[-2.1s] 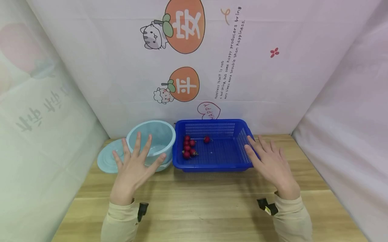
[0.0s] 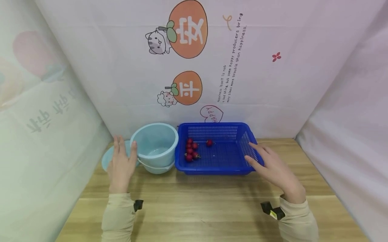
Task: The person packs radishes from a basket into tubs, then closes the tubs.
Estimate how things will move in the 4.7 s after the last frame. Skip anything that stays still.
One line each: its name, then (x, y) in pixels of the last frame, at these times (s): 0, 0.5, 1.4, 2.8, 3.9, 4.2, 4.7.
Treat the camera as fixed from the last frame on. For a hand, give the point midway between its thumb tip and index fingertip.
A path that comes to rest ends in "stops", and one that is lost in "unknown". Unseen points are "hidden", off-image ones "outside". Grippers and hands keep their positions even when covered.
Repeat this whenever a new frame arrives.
left hand: (131, 139) (134, 140) (140, 143) (140, 143) unknown
right hand: (251, 150) (250, 150) (248, 152) (235, 147) (226, 140) (222, 140) (216, 134)

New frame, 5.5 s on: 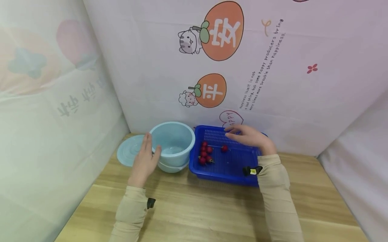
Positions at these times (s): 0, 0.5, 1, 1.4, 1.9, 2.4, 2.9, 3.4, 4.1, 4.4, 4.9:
small red radish: (210, 150) (210, 150) (210, 150) (210, 150) (210, 150) (210, 150) (208, 148) (209, 148) (209, 147) (210, 142) (212, 127)
right hand: (229, 133) (223, 129) (218, 133) (216, 140) (213, 144) (210, 147) (211, 151) (212, 151) (211, 149) (210, 142) (214, 128)

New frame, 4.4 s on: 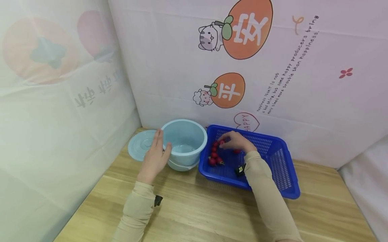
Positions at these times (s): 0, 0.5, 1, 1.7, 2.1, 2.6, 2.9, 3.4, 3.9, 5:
small red radish: (222, 143) (226, 129) (234, 124) (221, 126) (205, 126) (193, 129) (193, 130) (192, 133) (189, 139) (182, 152)
right hand: (223, 144) (228, 130) (236, 123) (222, 126) (207, 127) (195, 130) (194, 131) (193, 135) (191, 142) (187, 142)

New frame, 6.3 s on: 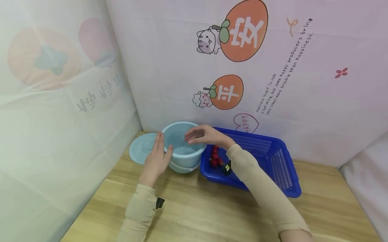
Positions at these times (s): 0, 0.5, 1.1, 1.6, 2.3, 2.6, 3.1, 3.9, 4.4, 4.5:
right hand: (191, 140) (199, 134) (202, 132) (210, 133) (234, 133) (241, 135) (242, 139) (239, 149) stops

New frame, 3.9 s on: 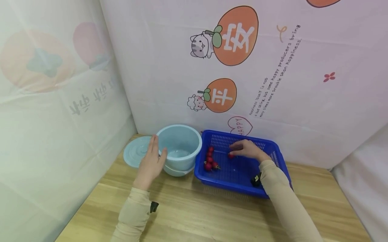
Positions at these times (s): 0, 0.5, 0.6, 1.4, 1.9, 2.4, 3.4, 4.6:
small red radish: (231, 156) (231, 156) (231, 156) (232, 156) (232, 155) (231, 155) (230, 151) (231, 137)
right hand: (234, 151) (234, 152) (234, 152) (233, 157) (233, 157) (232, 157) (231, 152) (234, 139)

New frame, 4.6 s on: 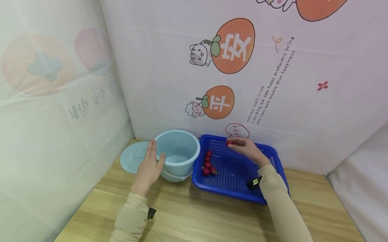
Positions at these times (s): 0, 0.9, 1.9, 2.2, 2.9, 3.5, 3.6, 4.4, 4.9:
small red radish: (229, 143) (249, 138) (224, 137) (214, 138) (191, 138) (185, 140) (185, 140) (181, 148) (180, 150)
right hand: (232, 144) (253, 138) (227, 137) (218, 139) (195, 139) (188, 140) (188, 140) (183, 150) (182, 153)

